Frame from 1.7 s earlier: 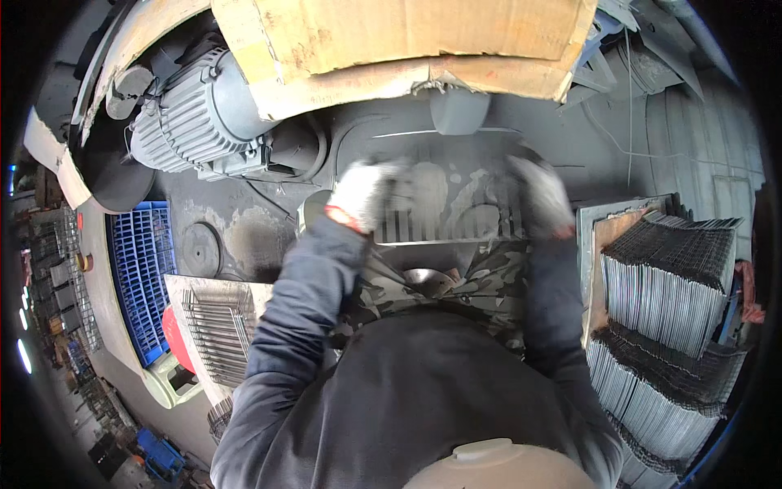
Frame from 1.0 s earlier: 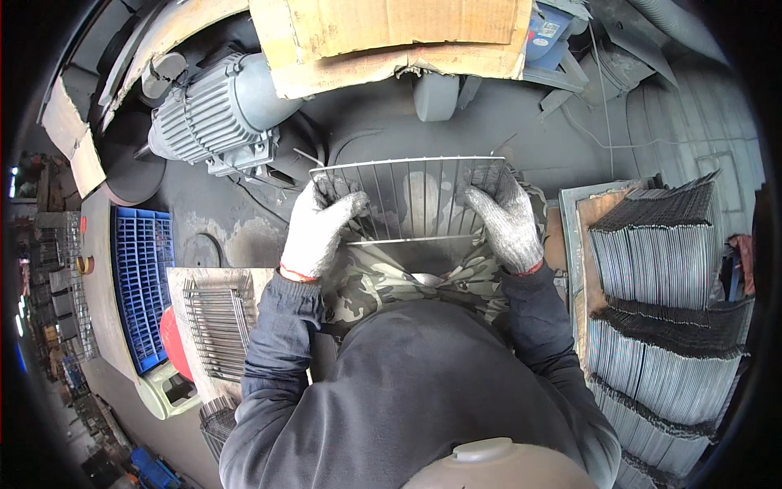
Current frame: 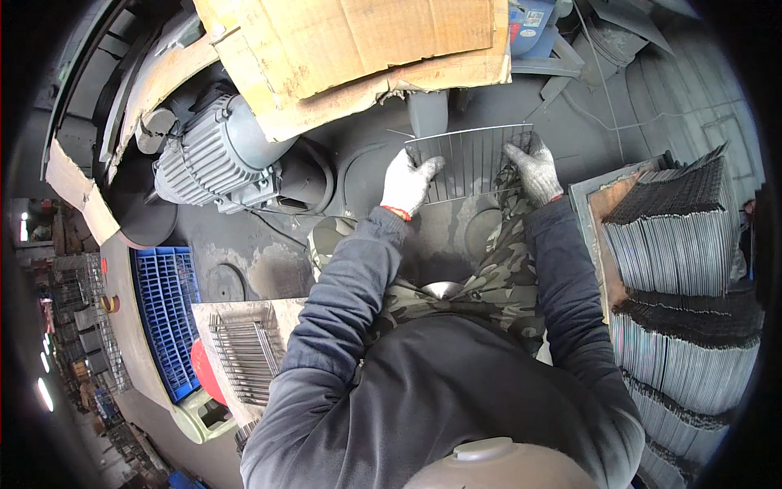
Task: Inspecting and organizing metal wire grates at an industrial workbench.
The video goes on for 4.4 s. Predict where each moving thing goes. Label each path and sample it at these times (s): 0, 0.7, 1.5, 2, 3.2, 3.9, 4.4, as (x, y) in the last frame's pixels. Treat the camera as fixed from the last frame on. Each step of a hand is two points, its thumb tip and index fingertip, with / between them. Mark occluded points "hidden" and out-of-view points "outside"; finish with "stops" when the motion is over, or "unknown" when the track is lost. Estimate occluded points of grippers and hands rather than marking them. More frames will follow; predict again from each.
metal wire grate: (470, 164) (438, 202) (435, 186) (475, 178) (464, 186) (477, 184) (369, 218)
left hand: (438, 162)/(427, 160) (393, 203)/(386, 201) (395, 198)/(385, 209) (440, 172)/(434, 172) (429, 177)/(425, 176) (436, 169)/(436, 171) (325, 239)/(321, 223)
right hand: (506, 145)/(509, 137) (492, 182)/(536, 152) (522, 196)/(518, 181) (517, 158)/(518, 149) (521, 161)/(512, 149) (525, 167)/(520, 158) (418, 204)/(414, 188)

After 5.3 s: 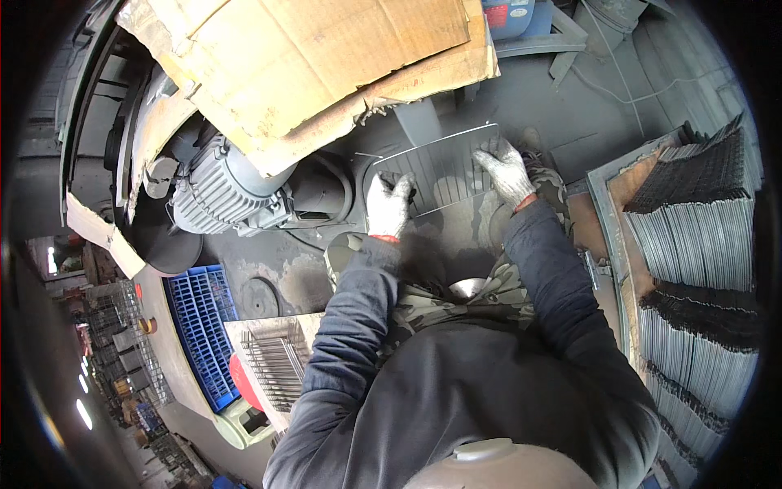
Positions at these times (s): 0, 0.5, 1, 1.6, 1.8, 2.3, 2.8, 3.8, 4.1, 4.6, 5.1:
metal wire grate: (437, 171) (405, 194) (467, 153) (389, 193) (411, 184) (432, 155) (474, 247) (743, 227) hidden hidden hidden
left hand: (411, 176)/(402, 182) (374, 197)/(371, 203) (411, 159)/(423, 158) (334, 204)/(344, 198) (357, 193)/(366, 191) (379, 164)/(391, 163) (403, 257)/(414, 228) (409, 259)/(418, 251) (404, 262)/(409, 258) (251, 336)/(245, 332) (252, 358)/(251, 355)
right hand: (475, 153)/(482, 150) (440, 169)/(443, 164) (541, 134)/(524, 124) (451, 146)/(435, 156) (468, 148)/(456, 153) (502, 129)/(486, 127) (559, 229)/(553, 186) unknown

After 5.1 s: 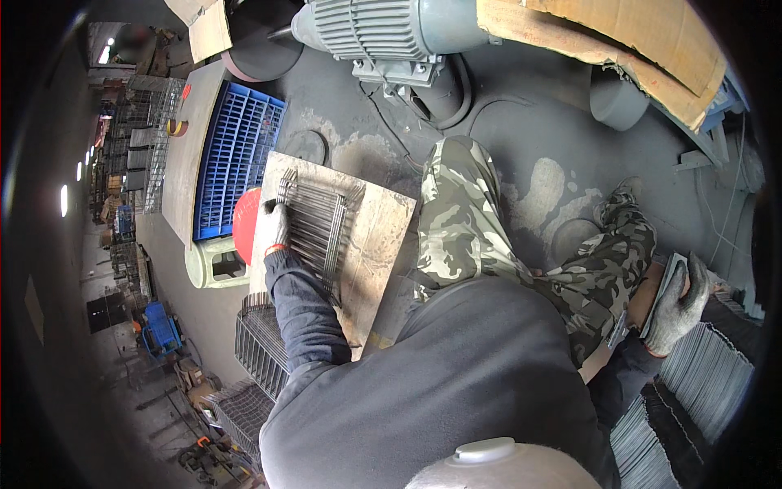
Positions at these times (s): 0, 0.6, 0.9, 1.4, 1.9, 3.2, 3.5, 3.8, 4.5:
metal wire grate: (305, 232) (302, 237) (350, 229) (573, 179) (590, 169) (558, 157) (622, 193) (567, 152) (558, 230)
left hand: (277, 202)/(276, 199) (257, 213)/(256, 205) (296, 177)/(303, 153) (547, 146)/(526, 117) (570, 140)/(559, 138) (525, 119)/(538, 122) (595, 144)/(604, 150) (516, 120)/(529, 124) (571, 209)/(592, 192)
right hand: (683, 269)/(694, 258) (650, 245)/(657, 230) (587, 219)/(599, 183) (630, 182)/(636, 180) (637, 164)/(639, 158) (628, 174)/(610, 166) (674, 217)/(664, 207) (626, 178)/(618, 163) (603, 228)/(617, 188)

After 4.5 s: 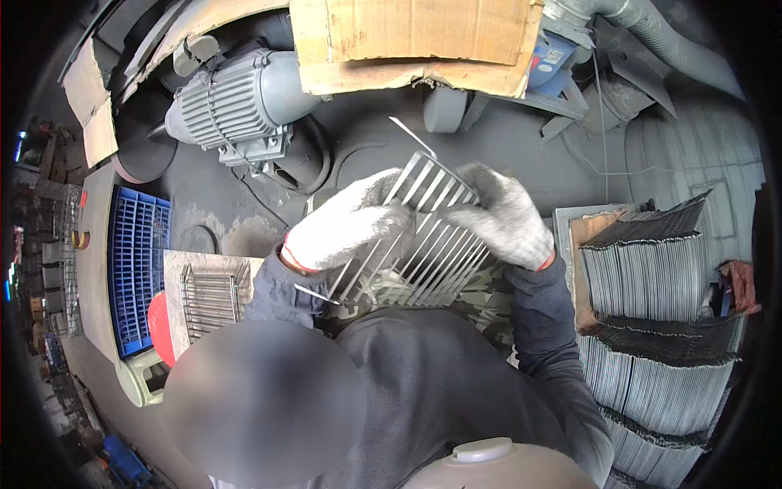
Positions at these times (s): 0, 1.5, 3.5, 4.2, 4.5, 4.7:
metal wire grate: (415, 238) (458, 170) (402, 175) (492, 214) (456, 214) (443, 207)
left hand: (401, 212)/(421, 192) (428, 160)/(421, 160) (356, 157)/(363, 164) (447, 194)/(453, 177) (403, 190)/(405, 173) (395, 190)/(394, 175)
right hand: (446, 216)/(450, 178) (494, 166)/(496, 159) (446, 172)/(448, 164) (556, 225)/(558, 189) (533, 235)/(520, 191) (509, 224)/(505, 195)

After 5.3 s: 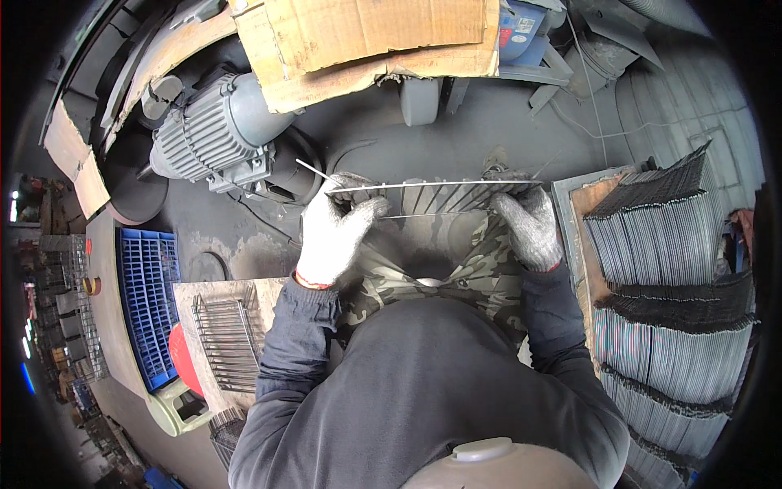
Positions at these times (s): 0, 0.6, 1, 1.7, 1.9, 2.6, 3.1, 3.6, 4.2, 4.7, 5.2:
metal wire grate: (434, 199) (454, 157) (395, 163) (405, 175) (421, 174) (361, 186) (391, 231) (413, 222) (422, 169) (426, 206) (409, 222)
left hand: (380, 202)/(371, 189) (424, 154)/(403, 159) (366, 162)/(359, 165) (369, 170)/(367, 175) (374, 162)/(378, 170) (307, 184)/(313, 186) (326, 234)/(331, 219) (344, 221)/(360, 213) (363, 162)/(377, 161) (363, 201)/(377, 194) (352, 231)/(365, 215)
right hand: (496, 197)/(495, 181) (487, 150)/(488, 140) (430, 150)/(436, 141) (439, 150)/(435, 145) (470, 152)/(462, 148) (411, 148)/(400, 158) (458, 193)/(438, 176) (487, 193)/(464, 182) (480, 135)/(465, 134) (498, 187)/(483, 176) (486, 202)/(483, 178)

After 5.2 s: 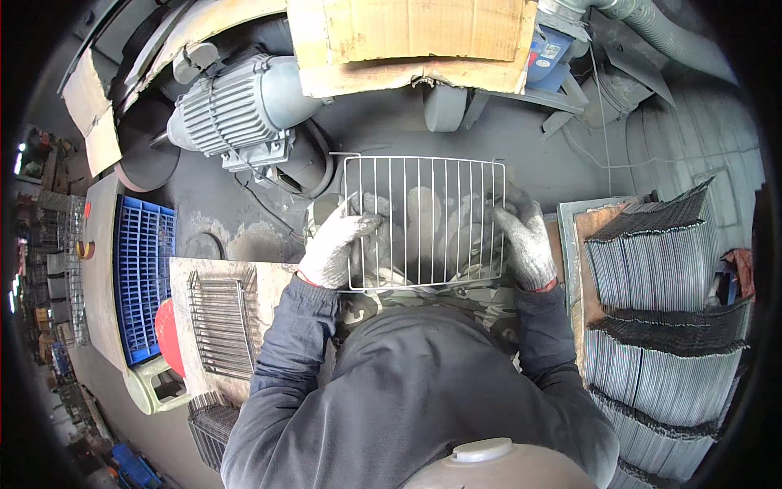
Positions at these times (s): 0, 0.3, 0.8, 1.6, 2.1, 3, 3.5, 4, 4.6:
metal wire grate: (424, 221) (430, 217) (488, 203) (457, 202) (469, 173) (441, 167) (487, 188) (454, 177) (353, 207)
left hand: (368, 222)/(383, 208) (391, 220)/(395, 204) (346, 182)/(351, 168) (412, 205)/(420, 197) (439, 164)/(424, 161) (412, 160)/(400, 159) (447, 154)/(448, 155) (406, 153)/(411, 161) (300, 197)/(304, 194)
right hand: (498, 211)/(496, 189) (501, 191)/(529, 149) (545, 181)/(543, 169) (544, 185)/(559, 178) (504, 167)/(506, 157) (476, 156)/(480, 146) (539, 182)/(529, 173) (510, 163)/(494, 159) (406, 178)/(392, 172)

